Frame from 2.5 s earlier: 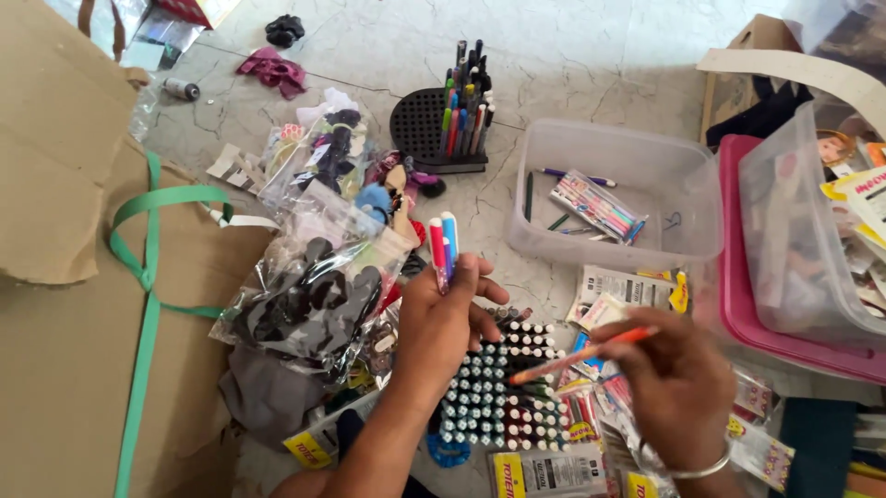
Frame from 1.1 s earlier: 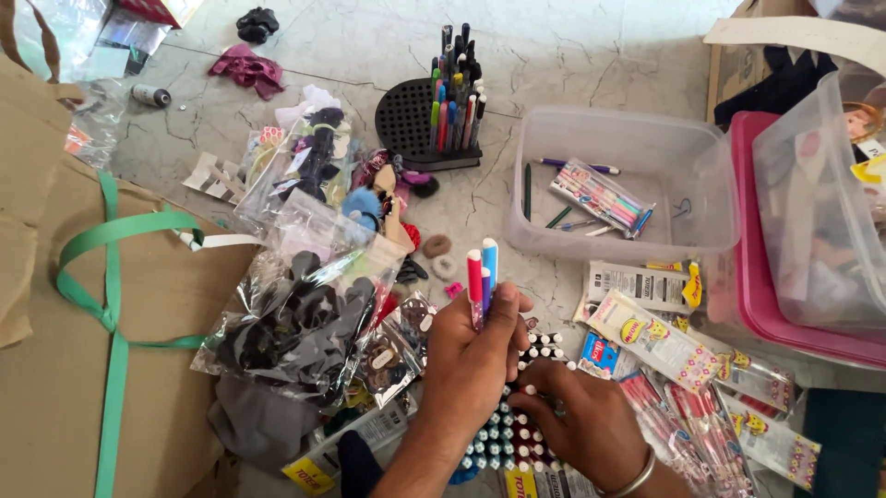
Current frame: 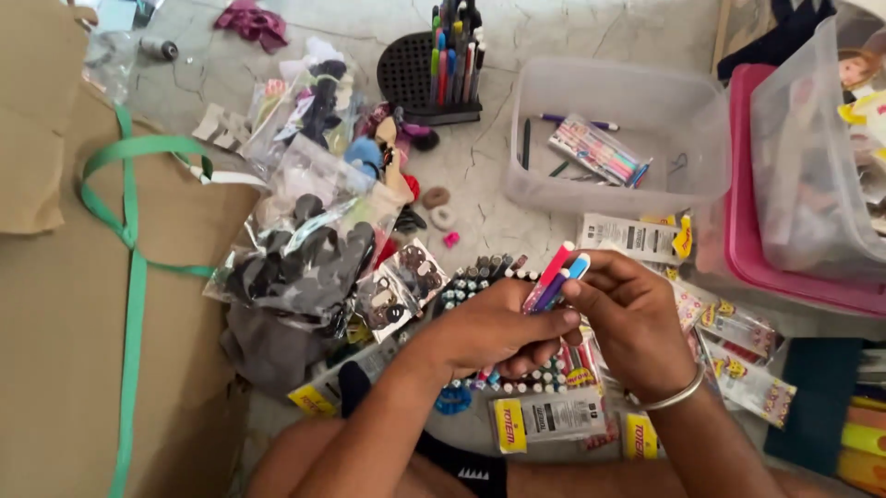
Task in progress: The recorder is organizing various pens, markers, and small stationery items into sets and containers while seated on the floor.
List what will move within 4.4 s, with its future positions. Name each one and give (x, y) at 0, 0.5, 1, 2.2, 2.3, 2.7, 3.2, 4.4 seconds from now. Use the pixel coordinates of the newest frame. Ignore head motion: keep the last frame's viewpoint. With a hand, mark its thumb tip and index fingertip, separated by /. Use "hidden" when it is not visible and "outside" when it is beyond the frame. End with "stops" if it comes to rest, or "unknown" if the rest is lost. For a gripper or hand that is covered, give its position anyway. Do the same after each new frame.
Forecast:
pink patterned pen: (540, 288) (545, 298) (668, 261) (546, 329) (543, 330) (536, 321) (512, 339) hidden
purple pen: (545, 296) (545, 309) (504, 267) (479, 247) (480, 247) (483, 248) (488, 253) (503, 258)
light blue pen: (570, 275) (578, 297) (532, 244) (501, 215) (502, 217) (506, 216) (512, 221) (528, 234)
left hand: (570, 318)/(562, 344) (571, 323)/(555, 351) (533, 282)/(521, 300) (505, 241)/(506, 261) (505, 241)/(505, 261) (507, 242)/(508, 264) (513, 251)/(511, 265) (528, 260)/(525, 281)
right hand: (571, 288)/(563, 269) (586, 285)/(579, 251) (727, 241)/(720, 243) (537, 352)/(525, 346) (531, 355)/(521, 345) (523, 357)/(511, 344) (528, 361)/(518, 343) (576, 312)/(573, 311)

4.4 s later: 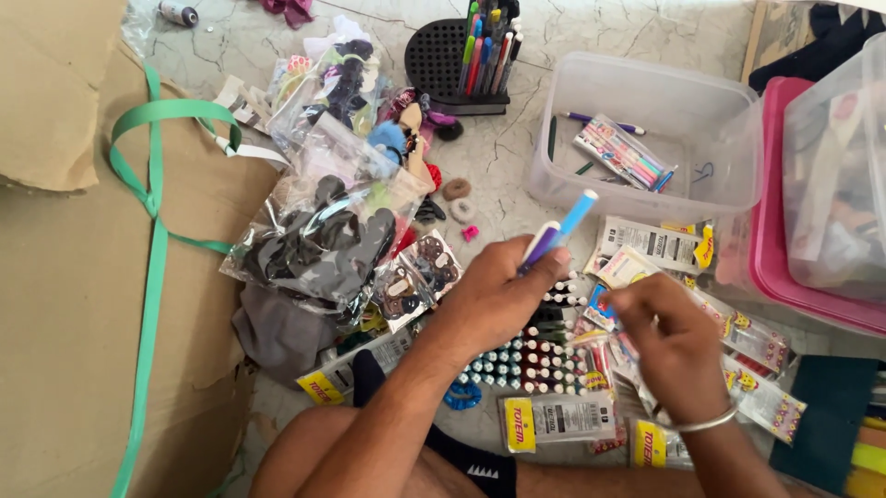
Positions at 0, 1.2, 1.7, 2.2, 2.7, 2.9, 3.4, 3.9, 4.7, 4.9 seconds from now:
purple pen: (537, 252) (518, 263) (575, 295) (556, 304) (562, 302) (560, 298) (555, 308) (552, 311) (550, 317) (551, 320)
light blue pen: (565, 228) (645, 299) (645, 300) (636, 298) (618, 297) (611, 292) (607, 284) stops
left hand: (565, 255)/(556, 277) (521, 215)/(548, 233) (574, 273)/(590, 258) (565, 286)/(576, 278) (554, 312)/(561, 298) (552, 306)/(559, 293) (542, 313)/(550, 306) (539, 319)/(546, 307) (537, 324)/(545, 314) (534, 327)/(538, 322)
right hand: (604, 312)/(600, 311) (658, 287)/(663, 270) (654, 289)/(660, 272) (639, 290)/(642, 276) (616, 292)/(618, 277) (606, 290)/(611, 276) (602, 280)/(606, 267) (598, 284)/(600, 271) stops

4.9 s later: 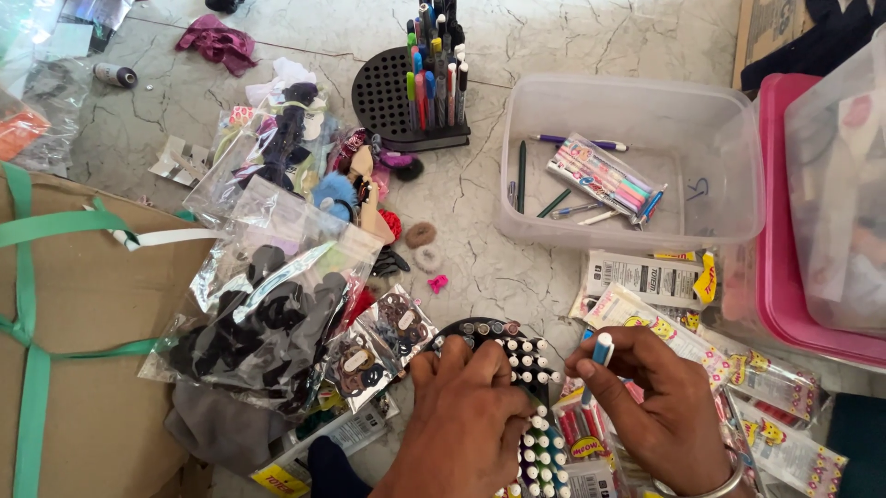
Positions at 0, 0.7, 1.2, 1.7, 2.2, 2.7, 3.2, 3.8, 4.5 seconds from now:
light blue pen: (595, 369) (597, 373) (589, 369) (577, 397) (579, 395) (556, 404) hidden hidden hidden
yellow-topped Totem pen packet: (587, 483) (587, 483) (587, 483) (587, 483) (587, 483) (587, 483) (587, 483) (557, 483) (555, 420)
left hand: (519, 432)/(524, 425) (541, 417)/(515, 420) (532, 418)/(517, 409) (527, 374)/(504, 375) (522, 370)/(501, 366) (545, 404)/(533, 392) (549, 410)/(564, 394) outside outside/(547, 448)
right hand: (588, 371)/(591, 350) (588, 373)/(589, 353) (579, 371)/(579, 356) (578, 410)/(572, 385) (578, 404)/(574, 384) (561, 414)/(552, 400) (639, 392)/(608, 361) (667, 462)/(658, 446) (624, 461)/(621, 438)

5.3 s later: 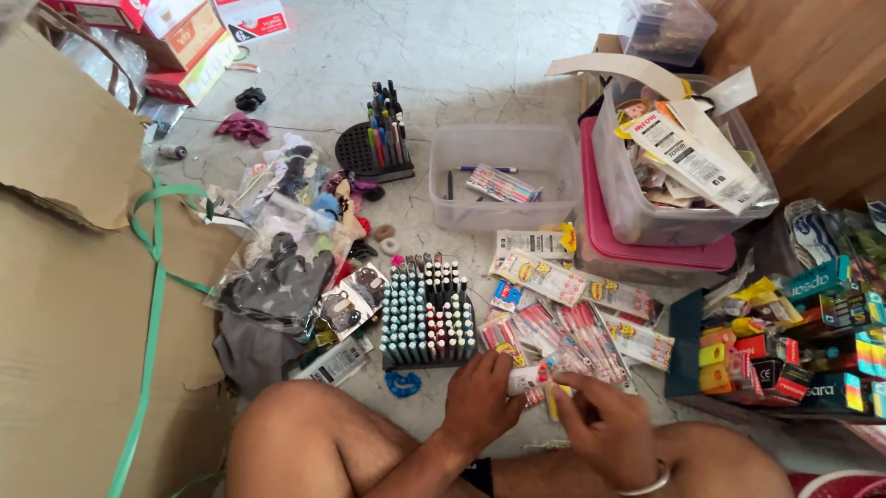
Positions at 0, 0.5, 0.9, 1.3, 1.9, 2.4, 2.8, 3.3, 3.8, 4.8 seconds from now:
yellow-topped Totem pen packet: (526, 379) (537, 381) (532, 380) (506, 397) (497, 404) stops
pink pen with white tip: (545, 373) (551, 378) (567, 373) (598, 359) (503, 328) (457, 297) (439, 303) (440, 310) hidden hidden
left hand: (521, 398)/(508, 371) (517, 400)/(511, 373) (506, 402)/(504, 376) (553, 401)/(515, 350) (488, 348)/(476, 344) (427, 292)/(427, 268) (427, 288)/(428, 268) (428, 288)/(429, 269) (429, 287)/(431, 268) (443, 288)/(442, 264)
right hand: (558, 392)/(562, 378) (563, 385)/(558, 383) (597, 372)/(589, 365) (671, 391)/(663, 379) (503, 341)/(504, 318) (467, 294)/(470, 276) (447, 323)/(429, 305) (445, 324)/(439, 317) stops

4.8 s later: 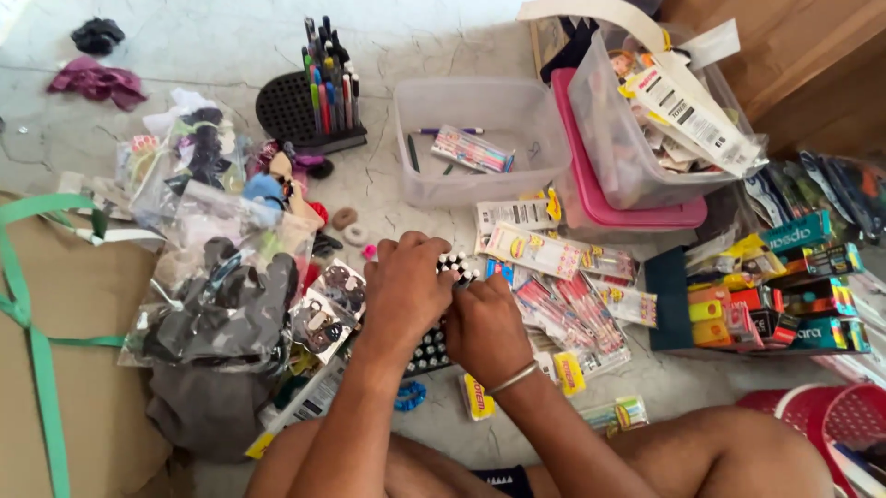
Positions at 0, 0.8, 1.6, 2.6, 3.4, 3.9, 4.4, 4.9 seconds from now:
clear packet for multicolored pens: (613, 415) (613, 415) (613, 415) (613, 415) (613, 415) (613, 415) (613, 415) (631, 431)
bunch of multicolored pens: (613, 416) (613, 416) (613, 416) (613, 416) (613, 416) (613, 416) (613, 416) (640, 438)
left hand: (451, 277)/(445, 247) (441, 271)/(434, 249) (431, 234)/(426, 222) (435, 240)/(432, 227) (436, 239)/(432, 226) (441, 243)/(435, 228) (443, 247)/(436, 234) (420, 247)/(414, 240)
right hand: (451, 315)/(454, 318) (463, 306)/(460, 298) (465, 321)/(464, 309) (453, 310)/(456, 297) (468, 320)/(464, 312) (447, 337)/(458, 328) (614, 431)/(608, 408) (630, 413)/(619, 399)

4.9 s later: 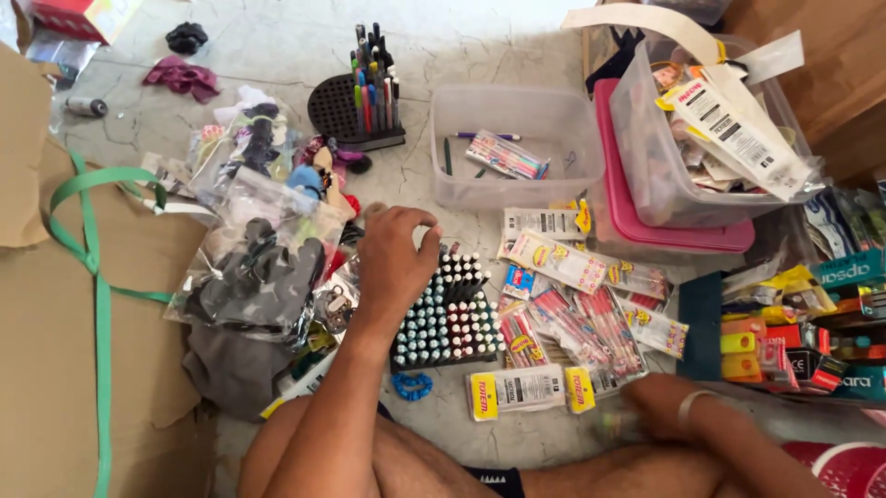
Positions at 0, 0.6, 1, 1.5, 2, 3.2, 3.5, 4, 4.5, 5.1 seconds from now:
yellow-topped Totem pen packet: (516, 391) (516, 391) (516, 391) (516, 391) (516, 391) (516, 391) (518, 393) (522, 396) (526, 399) (593, 409)
clear packet for multicolored pens: (619, 421) (609, 351) (579, 373) (598, 382) (573, 383) (546, 342) (548, 382) stops
bunch of multicolored pens: (619, 422) (608, 354) (578, 376) (597, 388) (575, 386) (577, 344) (558, 370) (461, 375) (408, 322) (411, 302)
left hand: (437, 230)/(432, 224) (610, 390)/(574, 344) (569, 391)/(564, 380) (573, 357)/(568, 358) (562, 350)/(560, 352) (563, 345)/(527, 311) (641, 463)/(582, 366) (487, 353)/(497, 339) (399, 279)/(418, 281) (402, 266)/(413, 241)
right hand: (648, 424)/(638, 409) (605, 368)/(602, 333) (625, 343)/(624, 320) (660, 354)/(655, 355) (637, 344)/(620, 350) (631, 305)/(621, 306) (618, 320)/(605, 329) (523, 376)/(511, 370) (547, 412)/(539, 370) (608, 423)/(606, 408)

